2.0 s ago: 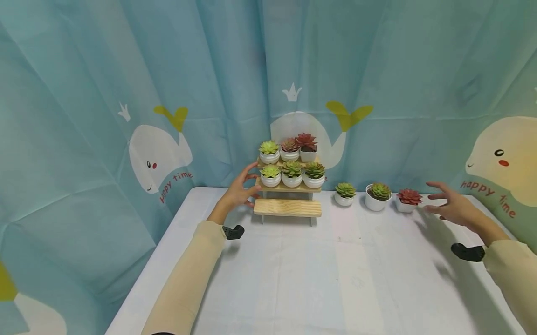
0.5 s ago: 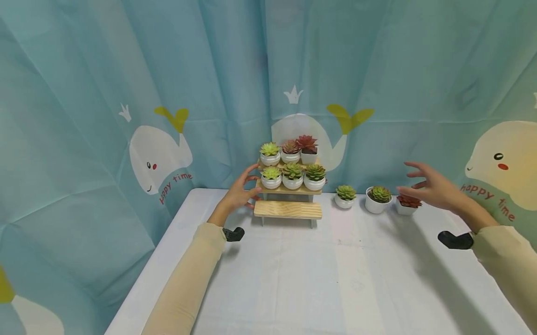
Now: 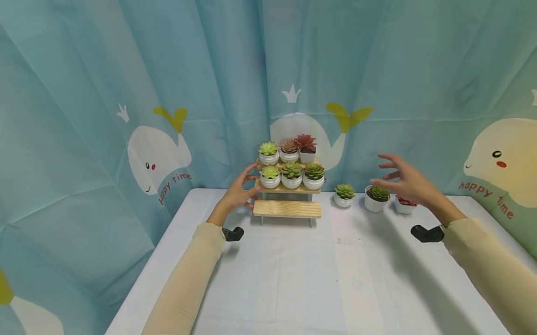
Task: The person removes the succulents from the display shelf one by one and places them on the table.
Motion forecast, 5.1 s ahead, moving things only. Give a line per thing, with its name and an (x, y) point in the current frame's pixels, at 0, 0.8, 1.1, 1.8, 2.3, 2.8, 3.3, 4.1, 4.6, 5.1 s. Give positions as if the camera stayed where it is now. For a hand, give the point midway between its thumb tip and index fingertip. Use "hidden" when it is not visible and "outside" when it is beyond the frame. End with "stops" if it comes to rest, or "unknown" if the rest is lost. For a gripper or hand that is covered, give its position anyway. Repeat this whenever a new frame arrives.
dark green succulent in round white pot: (314, 176) (314, 176) (314, 176) (314, 176) (314, 176) (313, 176) (313, 175) (321, 175) (328, 178) (339, 186)
right hand: (375, 168) (340, 170) (330, 172) (318, 175) (317, 177) (316, 177) (316, 176) (324, 175) (331, 178) (342, 188)

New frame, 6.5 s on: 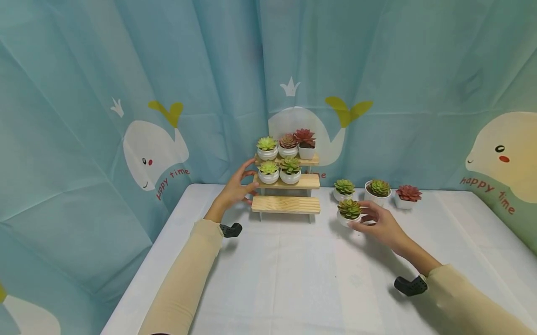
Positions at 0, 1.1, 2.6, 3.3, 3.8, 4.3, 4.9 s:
right hand: (353, 213) (350, 219) (351, 217) (357, 208) (357, 200) (354, 193) (340, 183)

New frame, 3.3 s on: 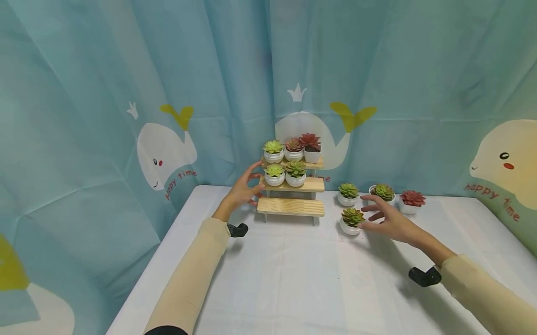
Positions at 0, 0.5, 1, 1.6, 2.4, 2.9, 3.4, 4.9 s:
right hand: (361, 210) (361, 203) (358, 196) (344, 185) (317, 180) (305, 176) (300, 176) (298, 175)

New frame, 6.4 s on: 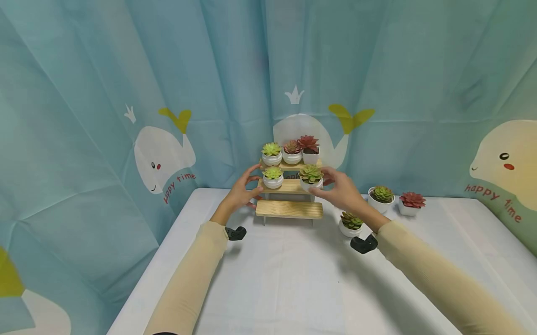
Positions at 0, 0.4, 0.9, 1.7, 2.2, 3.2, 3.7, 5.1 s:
green pink-tipped succulent in round white pot: (311, 178) (329, 181) (353, 185) (387, 201) (390, 212) (387, 224) stops
right hand: (313, 179) (332, 182) (356, 187) (393, 204) (393, 215) (390, 227) (391, 228) (395, 205)

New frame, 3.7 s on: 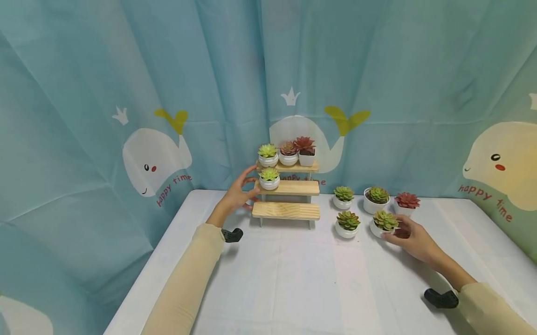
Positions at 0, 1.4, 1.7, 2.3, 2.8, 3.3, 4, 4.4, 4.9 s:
right hand: (387, 228) (390, 206) (390, 193) (372, 182) (341, 174) (305, 174) (277, 175) (272, 177) (271, 178)

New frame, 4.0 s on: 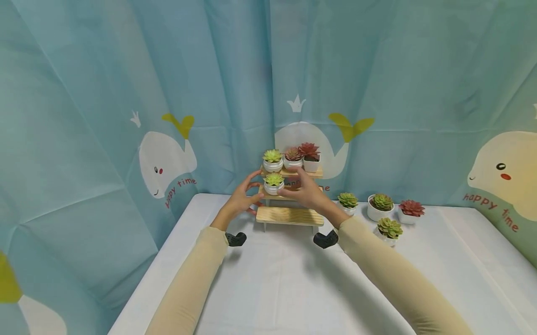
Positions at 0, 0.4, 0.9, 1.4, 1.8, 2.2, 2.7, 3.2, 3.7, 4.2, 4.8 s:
lime green succulent in round white pot: (274, 184) (274, 183) (274, 183) (273, 183) (274, 184) (274, 183) (274, 185) (279, 181) (286, 181) (312, 184) (355, 191)
right hand: (282, 179) (276, 181) (276, 182) (276, 182) (275, 182) (275, 182) (275, 185) (280, 181) (287, 181) (313, 184) (359, 189)

